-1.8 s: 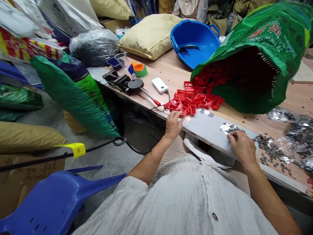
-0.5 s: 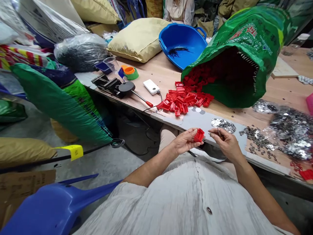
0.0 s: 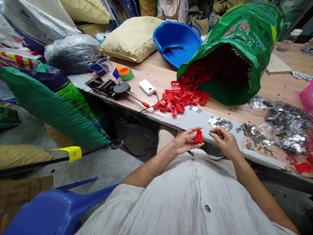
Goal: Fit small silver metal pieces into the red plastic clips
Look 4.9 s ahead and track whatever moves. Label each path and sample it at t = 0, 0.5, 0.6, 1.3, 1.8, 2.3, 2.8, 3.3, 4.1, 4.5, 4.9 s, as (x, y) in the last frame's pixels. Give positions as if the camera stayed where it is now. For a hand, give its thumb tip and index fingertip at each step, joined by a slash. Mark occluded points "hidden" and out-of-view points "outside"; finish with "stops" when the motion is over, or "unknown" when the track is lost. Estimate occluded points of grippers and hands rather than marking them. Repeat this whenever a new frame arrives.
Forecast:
red plastic clip: (198, 137) (199, 136) (200, 136) (200, 136) (201, 135) (205, 135) (204, 135) (206, 141) (207, 142) stops
small yellow-handled pick tool: (219, 134) (235, 135) (239, 135) (262, 146) (269, 142) (236, 141) (224, 141) hidden hidden (227, 138) (222, 139)
small silver metal piece: hidden hidden hidden hidden hidden (219, 137) (211, 136) hidden hidden hidden hidden
left hand: (197, 133)/(200, 129) (199, 135)/(200, 128) (199, 135)/(200, 128) (200, 135)/(200, 129) (202, 135)/(200, 128) (209, 141)/(206, 129) (210, 141)/(207, 129) (205, 137)/(213, 136) (206, 138)/(213, 137) (206, 138)/(213, 135) (209, 140)/(214, 135)
right hand: (211, 133)/(210, 133) (230, 134)/(228, 134) (236, 134)/(233, 133) (254, 143)/(253, 144) (257, 139)/(256, 140) (225, 139)/(223, 138) (215, 139)/(212, 137) (216, 140)/(212, 138) (214, 141)/(208, 139) (217, 139)/(212, 138) (213, 141)/(215, 141)

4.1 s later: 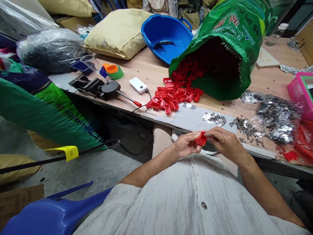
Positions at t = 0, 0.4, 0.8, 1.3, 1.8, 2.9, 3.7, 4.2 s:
red plastic clip: (201, 139) (201, 139) (202, 141) (203, 138) (202, 137) (204, 145) (201, 134) (200, 135)
small yellow-handled pick tool: hidden (220, 133) (216, 135) (217, 135) (218, 137) (215, 141) hidden hidden
left hand: (200, 134)/(207, 133) (200, 135)/(207, 131) (203, 136)/(208, 131) (204, 135)/(207, 132) (206, 142)/(208, 135) (205, 151)/(208, 142) (203, 138)/(201, 128) (202, 137)/(202, 125)
right hand: (208, 137)/(202, 136) (211, 135)/(206, 134) (207, 138)/(210, 137) (208, 135)/(213, 136) (210, 136)/(212, 137) (208, 146)/(210, 142) (224, 130)/(224, 130) (225, 130)/(225, 131)

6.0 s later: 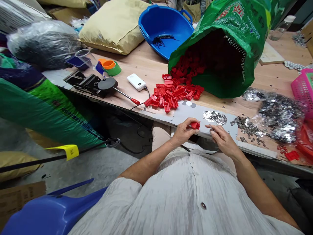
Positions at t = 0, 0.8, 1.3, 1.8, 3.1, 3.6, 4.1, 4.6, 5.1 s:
red plastic clip: (195, 125) (196, 122) (195, 123) (196, 128) (193, 137) hidden hidden hidden hidden
red plastic clip: hidden hidden hidden hidden hidden hidden hidden (158, 107) (185, 120)
small yellow-handled pick tool: (212, 129) (203, 129) (200, 128) (203, 134) (241, 125) (238, 129) (237, 130) (239, 130) (226, 127)
small silver metal piece: hidden hidden hidden hidden hidden (229, 129) (228, 131) (229, 131) (211, 126)
left hand: (200, 131)/(199, 123) (197, 128)/(201, 121) (198, 128)/(200, 122) (197, 124)/(194, 127) (194, 137)/(190, 134) (189, 134)/(187, 133) (171, 115)/(166, 105) (163, 111)/(164, 109) (185, 127)/(180, 118)
right hand: (210, 131)/(205, 127) (203, 130)/(200, 128) (201, 129)/(199, 129) (204, 135)/(201, 124) (236, 126)/(236, 126) (233, 129)/(232, 130) (231, 132)/(231, 132) (231, 130)/(232, 130) (215, 126)/(214, 125)

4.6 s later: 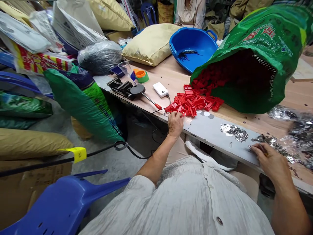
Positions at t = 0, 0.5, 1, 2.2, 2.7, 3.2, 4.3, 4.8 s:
red plastic clip: (178, 114) (204, 129) (210, 140) (210, 148) (213, 152) (218, 148) (218, 153) (216, 145)
small yellow-handled pick tool: (263, 149) (248, 143) (232, 141) hidden (228, 147) (232, 148) (231, 152) (243, 142)
small silver metal piece: (250, 148) (231, 140) (217, 138) hidden hidden hidden hidden hidden
left hand: (182, 118)/(183, 116) (203, 136)/(199, 127) (208, 135)/(212, 129) (211, 144)/(220, 138) (215, 147)/(222, 138) (222, 155)/(224, 145) (222, 160)/(224, 152) (217, 150)/(216, 141)
right hand: (253, 148)/(254, 148) (236, 141)/(234, 139) (221, 140)/(219, 139) (220, 147)/(213, 146) (218, 148)/(222, 149) (223, 147)/(223, 146) (224, 155)/(223, 151) (233, 142)/(231, 140)

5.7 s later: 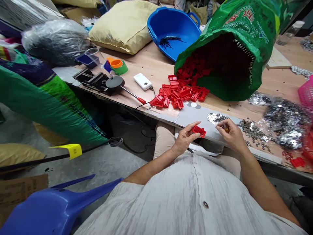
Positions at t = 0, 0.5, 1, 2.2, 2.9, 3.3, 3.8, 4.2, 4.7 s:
small yellow-handled pick tool: (225, 128) (218, 139) (218, 137) (205, 134) (204, 132) (212, 132) (210, 138) hidden hidden
left hand: (201, 134)/(200, 123) (202, 135)/(202, 123) (203, 135)/(203, 125) (199, 133)/(203, 126) (200, 134)/(203, 127) (202, 134)/(201, 127) (200, 129)/(199, 133) (199, 129)/(202, 131) (200, 129)/(202, 132)
right hand: (217, 127)/(218, 127) (208, 138)/(205, 138) (207, 141)/(207, 137) (206, 134)/(202, 133) (205, 133)/(201, 133) (210, 134)/(206, 130) (207, 139)/(202, 131) (208, 139)/(203, 131) (209, 136)/(203, 133)

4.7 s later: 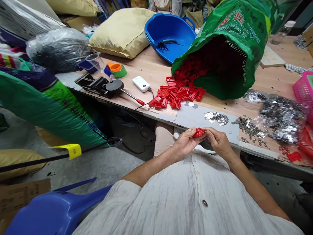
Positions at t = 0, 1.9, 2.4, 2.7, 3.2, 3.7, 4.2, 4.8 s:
red plastic clip: hidden (177, 105) (175, 104) (184, 110) (201, 128) (203, 133) (203, 135) (205, 137)
small yellow-handled pick tool: hidden (242, 124) (241, 129) (239, 129) (227, 126) (219, 134) stops
small silver metal piece: hidden hidden (230, 131) (230, 131) (213, 127) (207, 132) hidden hidden
left hand: (196, 127)/(199, 129) (179, 112)/(178, 104) (179, 108)/(176, 98) (189, 114)/(187, 104) (201, 133)/(202, 124) (204, 140)/(206, 127) stops
right hand: (206, 133)/(199, 131) (234, 124)/(234, 120) (232, 129)/(232, 127) (231, 127)/(231, 126) (216, 126)/(215, 126) (210, 133)/(208, 133) (210, 135)/(206, 134) (211, 136)/(207, 136)

